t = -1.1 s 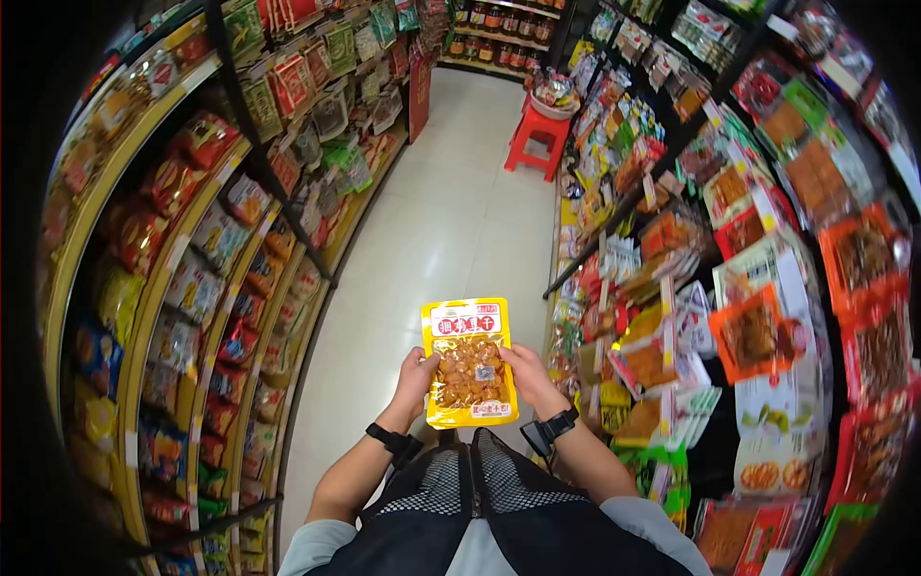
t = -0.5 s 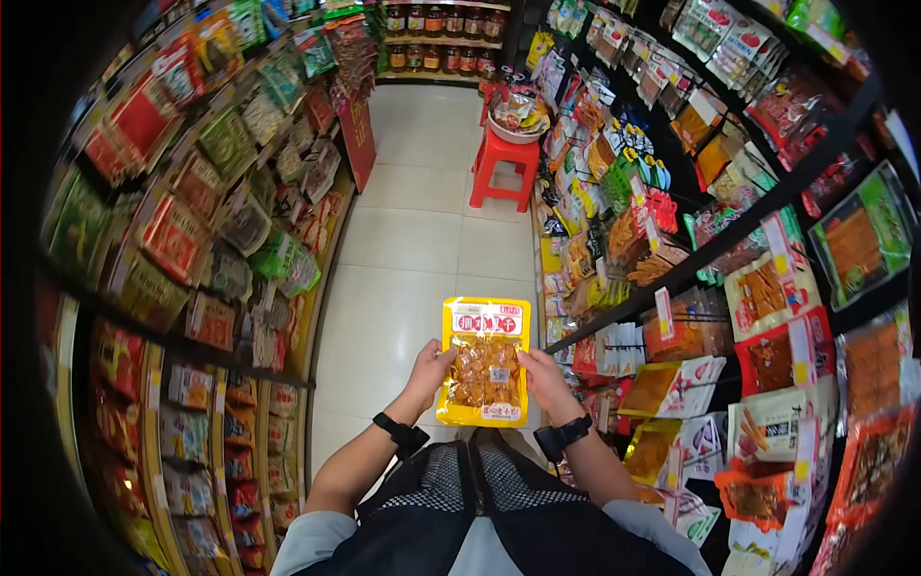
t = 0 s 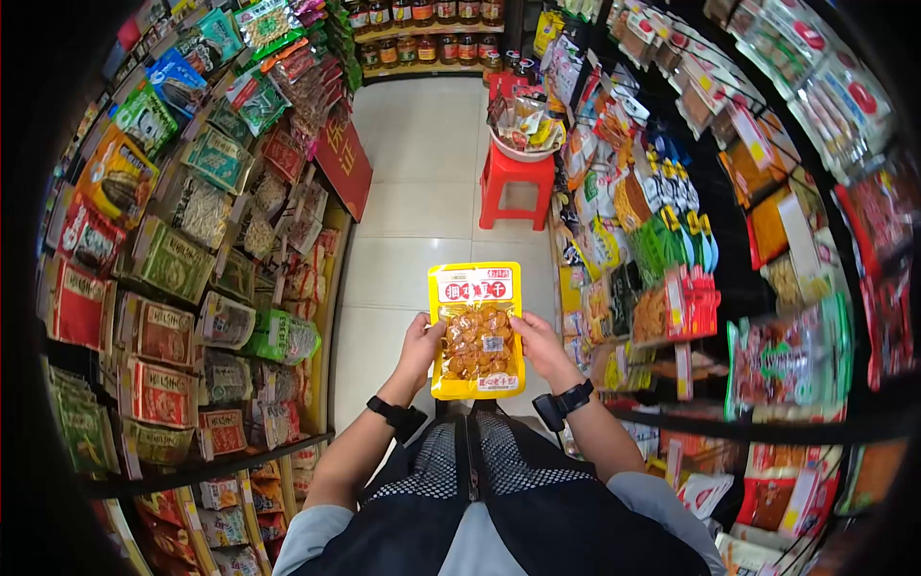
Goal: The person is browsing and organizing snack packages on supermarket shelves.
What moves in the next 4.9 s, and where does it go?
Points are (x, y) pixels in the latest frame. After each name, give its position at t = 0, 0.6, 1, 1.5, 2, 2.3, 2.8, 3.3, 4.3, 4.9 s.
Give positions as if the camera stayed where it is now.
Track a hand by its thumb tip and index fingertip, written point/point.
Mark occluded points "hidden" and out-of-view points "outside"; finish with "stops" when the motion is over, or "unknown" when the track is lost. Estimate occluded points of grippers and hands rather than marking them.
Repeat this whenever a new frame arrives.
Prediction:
yellow dried tofu packet: (476, 330) (477, 158) (503, 119) (529, 90) (539, 95) (523, 104) (515, 98) (515, 98) (515, 98) hidden
white Loverplum pouch: hidden hidden hidden hidden hidden hidden hidden (554, 125) (545, 114) (559, 63)
yellow and white snack pouch: (538, 132) (538, 132) (538, 132) (538, 132) (538, 132) (538, 132) (543, 119) (534, 124) (532, 108) hidden
left hand: (444, 320)/(443, 322) (458, 159)/(458, 161) (490, 118)/(489, 122) (518, 92)/(520, 93) (535, 93)/(535, 95) (520, 100)/(526, 103) (550, 91)/(558, 92) (542, 112)/(544, 117) (543, 110)/(551, 113) (551, 65)/(555, 73)
right hand: (514, 320)/(503, 316) (505, 163)/(500, 166) (525, 132)/(520, 134) (538, 102)/(540, 102) (532, 106)/(538, 111) (516, 114)/(518, 118) (530, 123)/(536, 126) (535, 126)/(538, 131) (540, 117)/(542, 120) (575, 63)/(577, 65)

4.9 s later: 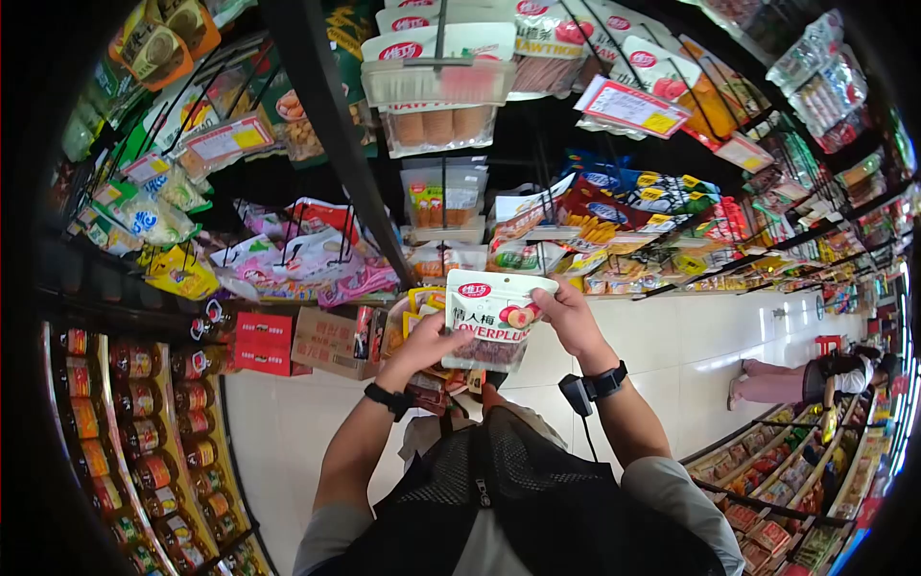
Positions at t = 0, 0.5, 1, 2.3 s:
white Loverplum pouch: (494, 320) (576, 331) (733, 285) (847, 69)
left hand: (469, 332)/(470, 321) (553, 347)/(551, 326) (708, 333)/(699, 278) unknown
right hand: (535, 293)/(527, 287) (598, 344)/(591, 319) (758, 300)/(751, 271) unknown

